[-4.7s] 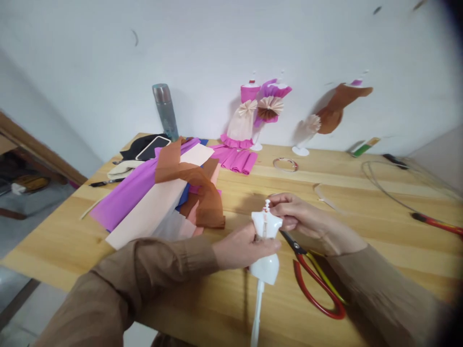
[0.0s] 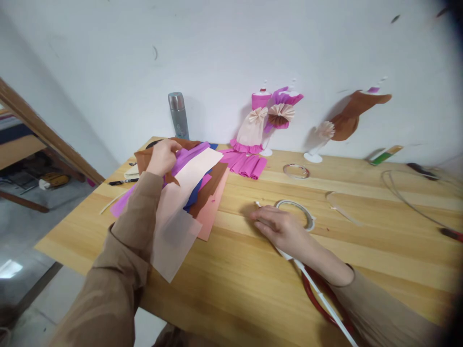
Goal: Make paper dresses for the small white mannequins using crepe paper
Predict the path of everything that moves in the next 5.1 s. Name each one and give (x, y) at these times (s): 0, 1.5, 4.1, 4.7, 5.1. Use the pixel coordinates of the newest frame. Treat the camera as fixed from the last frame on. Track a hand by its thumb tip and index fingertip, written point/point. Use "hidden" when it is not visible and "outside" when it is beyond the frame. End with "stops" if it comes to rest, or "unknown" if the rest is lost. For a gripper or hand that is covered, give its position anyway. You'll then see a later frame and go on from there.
bare white mini mannequin: (287, 253) (291, 242) stops
brown crepe paper strip: (152, 154) (176, 155) stops
long pale peach crepe paper sheet: (178, 200) (201, 197) (226, 213) (219, 222) (227, 228)
left hand: (173, 153)/(181, 152) (224, 187)/(217, 197) (209, 136)/(209, 134) (197, 157)/(196, 156) (247, 234)/(261, 226)
right hand: (257, 221)/(249, 222) (291, 190)/(265, 192) (263, 215)/(262, 214) (257, 213)/(261, 216) (283, 215)/(278, 217)

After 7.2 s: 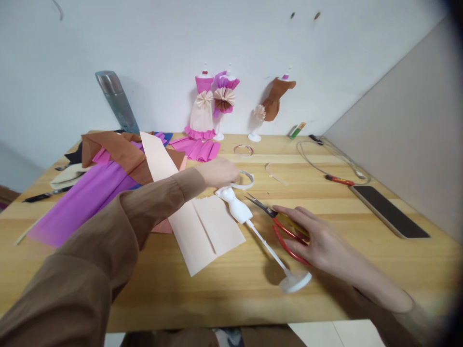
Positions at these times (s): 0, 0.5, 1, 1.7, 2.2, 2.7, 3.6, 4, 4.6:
bare white mini mannequin: (242, 213) (242, 213) (247, 187) (267, 212) stops
long pale peach crepe paper sheet: (187, 214) (187, 214) (191, 210) (197, 205) (202, 199) stops
red and yellow handled scissors: (279, 220) (263, 232) (270, 191) (281, 257) (290, 265) (275, 244) (269, 240) stops
white tape roll: (242, 180) (237, 165) (234, 161) stops
left hand: (229, 182)/(226, 186) (228, 161)/(234, 163) unknown
right hand: (284, 234)/(272, 209) (264, 241)/(251, 222) (266, 198)/(259, 184) (283, 278)/(264, 242) (285, 278)/(282, 263) (266, 252)/(261, 250) (259, 244)/(260, 247) (253, 242)/(265, 250) (262, 252)/(256, 242)

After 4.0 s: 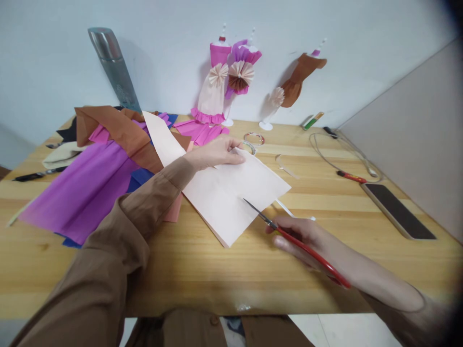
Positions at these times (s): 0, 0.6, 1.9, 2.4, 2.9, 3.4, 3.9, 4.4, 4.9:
red and yellow handled scissors: (283, 233) (287, 234) (274, 226) (274, 225) (272, 219) (275, 218) (272, 214) (263, 207) (264, 207)
right hand: (266, 237)/(275, 245) (276, 248)/(266, 236) (258, 235)/(269, 240) (253, 231)/(276, 239) (255, 223)/(270, 233) (263, 223)/(271, 233) (255, 219)/(263, 225) (246, 210)/(259, 222) (248, 212)/(255, 219)

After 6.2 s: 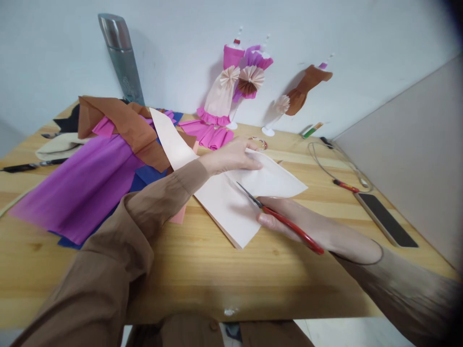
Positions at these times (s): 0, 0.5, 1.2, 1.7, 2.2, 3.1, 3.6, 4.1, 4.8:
long pale peach crepe paper sheet: (218, 188) (218, 188) (219, 188) (216, 188) (215, 188) (214, 188) (212, 188) (211, 189) (207, 190)
red and yellow handled scissors: (270, 211) (269, 210) (271, 207) (262, 203) (258, 201) (259, 202) (247, 196) (247, 192) (251, 206)
left hand: (262, 167)/(264, 161) (261, 167)/(263, 158) (261, 168)/(263, 162) (263, 169)/(265, 162) (262, 169)/(265, 160) (262, 166)/(266, 155) (261, 169)/(264, 162) (257, 167)/(261, 159) (259, 143)/(254, 135)
right hand: (254, 217)/(255, 218) (253, 214)/(268, 222) (254, 210)/(262, 217) (246, 207)/(253, 213) (243, 202)/(257, 212) (242, 208)/(247, 211) (232, 196)/(230, 199) (229, 192)/(238, 201) (235, 209)/(252, 217)

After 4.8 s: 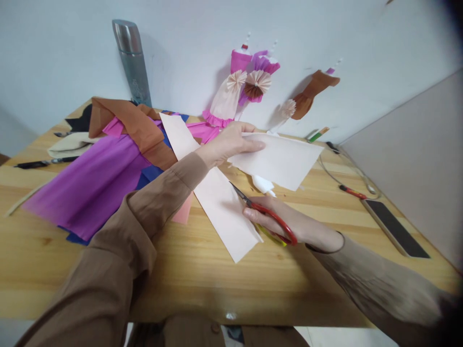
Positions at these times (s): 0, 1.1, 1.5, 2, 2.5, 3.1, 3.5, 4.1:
long pale peach crepe paper sheet: (213, 191) (203, 176) (155, 171) (167, 149) stops
small pale peach crepe paper rectangle: (279, 160) hidden hidden (276, 128) (249, 148) (259, 150) (243, 149) (217, 135)
red and yellow handled scissors: (258, 208) (225, 230) (159, 206) (216, 233) (233, 221) (233, 221) (233, 221) (228, 207)
right hand: (241, 211)/(257, 220) (232, 228)/(223, 226) (147, 212)/(143, 203) (210, 237)/(209, 228) (236, 191)/(233, 185) (244, 179)/(249, 188) (238, 187)/(239, 193) (233, 218)/(224, 196)

